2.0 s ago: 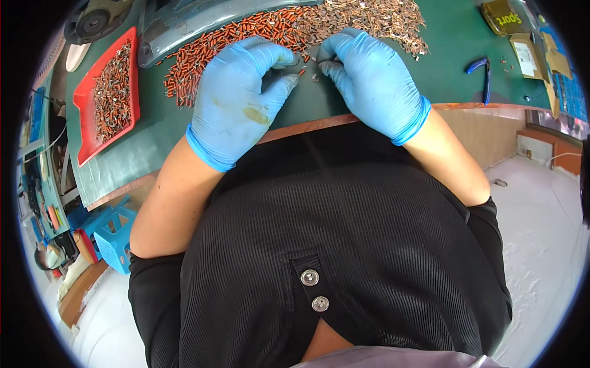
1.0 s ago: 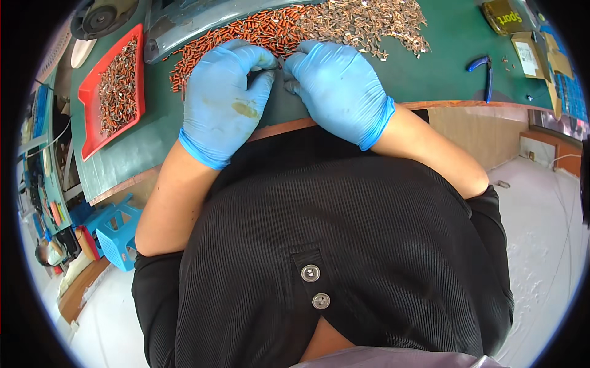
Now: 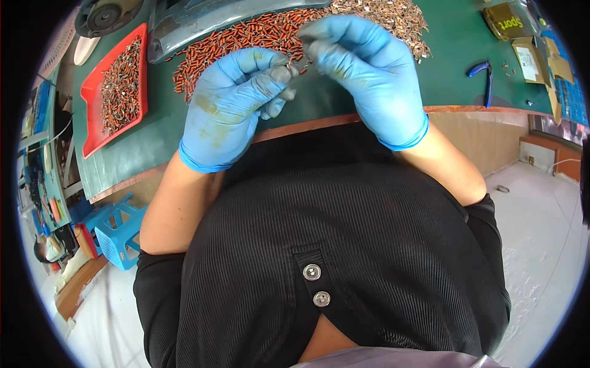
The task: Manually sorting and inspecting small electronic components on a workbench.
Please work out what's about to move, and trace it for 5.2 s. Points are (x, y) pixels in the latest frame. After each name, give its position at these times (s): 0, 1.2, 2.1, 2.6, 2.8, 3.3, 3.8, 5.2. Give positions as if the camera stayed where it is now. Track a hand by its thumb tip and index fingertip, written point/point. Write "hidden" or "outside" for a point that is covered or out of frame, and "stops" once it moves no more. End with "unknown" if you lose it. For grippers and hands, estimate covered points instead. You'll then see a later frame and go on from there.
small copper contact strip: (289, 64) (307, 43) (273, 64) (269, 43) (273, 20) outside outside hidden
left hand: (280, 71)/(287, 63) (286, 70)/(283, 57) (267, 54)/(268, 40) (259, 51)/(258, 40) (262, 44)/(261, 36) outside outside (134, 63)/(131, 56)
right hand: (314, 50)/(303, 37) (324, 42)/(324, 39) (286, 69)/(285, 54) (277, 40)/(271, 31) (277, 31)/(280, 23) outside outside (336, 53)/(336, 44)

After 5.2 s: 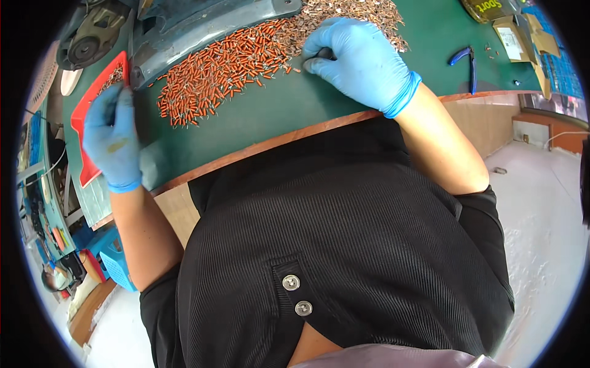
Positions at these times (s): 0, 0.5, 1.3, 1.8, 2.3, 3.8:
small copper contact strip: hidden (283, 71) (274, 78) (268, 80) (264, 100) (262, 83)
left hand: (124, 93)/(121, 85) (273, 80)/(273, 70) (254, 87)/(266, 78) (256, 90)/(261, 75) (264, 112)/(266, 100) (262, 93)/(260, 78)
right hand: (313, 63)/(311, 54) (295, 70)/(293, 62) (279, 88)/(272, 71) (281, 90)/(275, 81) (273, 99)/(266, 94) (275, 85)/(271, 74)

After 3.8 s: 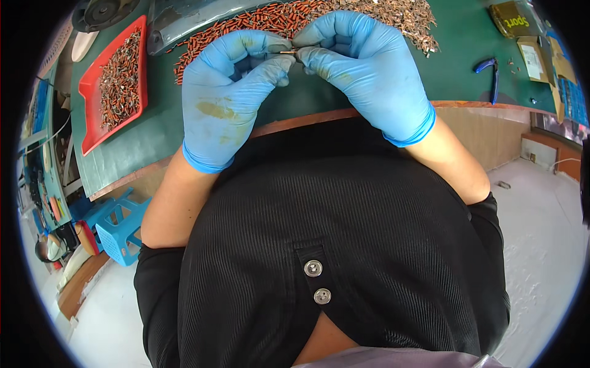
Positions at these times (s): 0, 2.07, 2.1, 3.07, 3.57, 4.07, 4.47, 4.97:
small copper contact strip: (288, 52) (300, 26) (298, 23) outside hidden hidden hidden hidden
left hand: (286, 63)/(286, 47) (288, 39)/(291, 36) (291, 35)/(290, 32) outside outside outside outside (106, 54)/(101, 51)
right hand: (301, 56)/(299, 45) (304, 27)/(310, 20) (308, 18)/(313, 14) outside unknown

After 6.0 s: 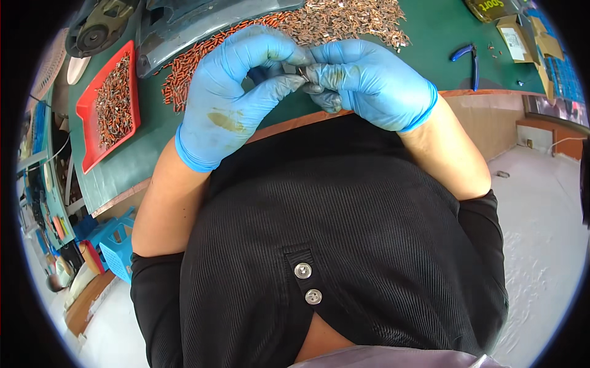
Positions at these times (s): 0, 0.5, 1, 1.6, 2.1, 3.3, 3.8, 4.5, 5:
small copper contact strip: (301, 73) (290, 85) (266, 99) (228, 88) (224, 40) outside outside hidden hidden
small orange wire coil: hidden hidden (201, 119) (210, 91) (228, 57) outside outside hidden hidden
left hand: (295, 86)/(303, 60) (273, 95)/(269, 84) (195, 122)/(192, 113) (200, 94)/(202, 86) (215, 68)/(220, 52) outside outside (99, 63)/(94, 64) (145, 63)/(143, 61)
right hand: (311, 76)/(290, 74) (297, 88)/(297, 87) (278, 95)/(282, 93) (243, 90)/(234, 80) (231, 48)/(235, 39) outside outside (318, 19)/(318, 12) (315, 45)/(312, 40)

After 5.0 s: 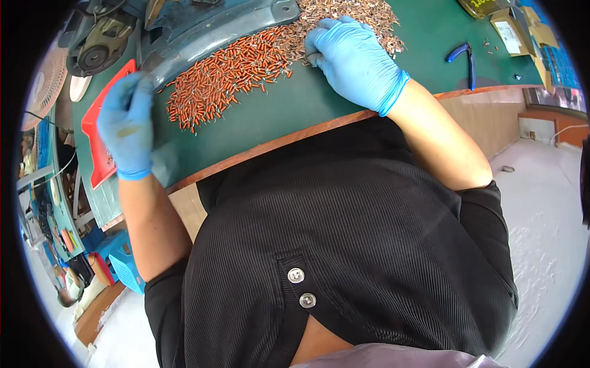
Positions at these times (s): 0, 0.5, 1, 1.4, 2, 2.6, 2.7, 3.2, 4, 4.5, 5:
small copper contact strip: hidden hidden hidden (283, 67) (267, 76) (270, 64) (269, 66) (269, 74) (281, 63) (280, 69) (245, 41)
left hand: (149, 78)/(147, 75) (254, 79)/(250, 69) (271, 81)/(268, 71) (278, 81)/(279, 70) (260, 86)/(262, 74) (251, 79)/(256, 63) (252, 80)/(257, 62) (264, 86)/(266, 69) (265, 88)/(256, 82) (258, 86)/(252, 81) (237, 66)/(235, 53)
right hand: (320, 54)/(317, 50) (322, 59)/(322, 53) (308, 64)/(307, 57) (295, 74)/(290, 63) (293, 77)/(288, 69) (279, 80)/(272, 60) (278, 80)/(270, 59) (280, 73)/(274, 59) (292, 69)/(294, 61) (287, 72)/(286, 63) (255, 52)/(258, 41)

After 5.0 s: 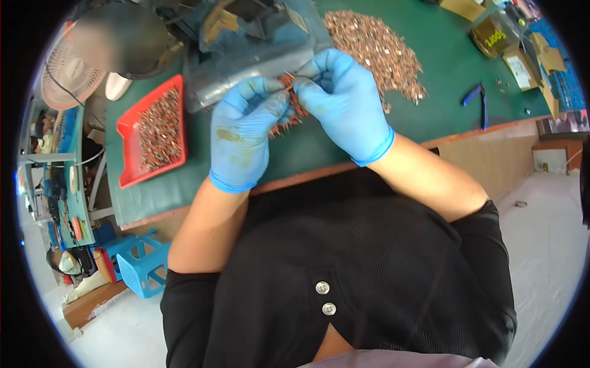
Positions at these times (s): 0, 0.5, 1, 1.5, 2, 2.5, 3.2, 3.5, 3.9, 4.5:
small copper contact strip: (290, 75) outside outside outside hidden hidden hidden hidden hidden hidden
small orange wire coil: (288, 88) outside outside outside hidden hidden hidden hidden hidden hidden
left hand: (282, 98)/(281, 86) (223, 2)/(219, 2) outside outside (166, 44)/(158, 40) (217, 101)/(214, 93) (303, 123)/(308, 114) (302, 123)/(306, 113) (326, 121)/(323, 109) (310, 121)/(311, 109)
right hand: (298, 88)/(302, 78) outside outside outside (322, 43)/(328, 46) (332, 117)/(337, 109) (355, 107)/(353, 98) (354, 107)/(350, 99) (335, 113)/(330, 98) (336, 97)/(336, 83)

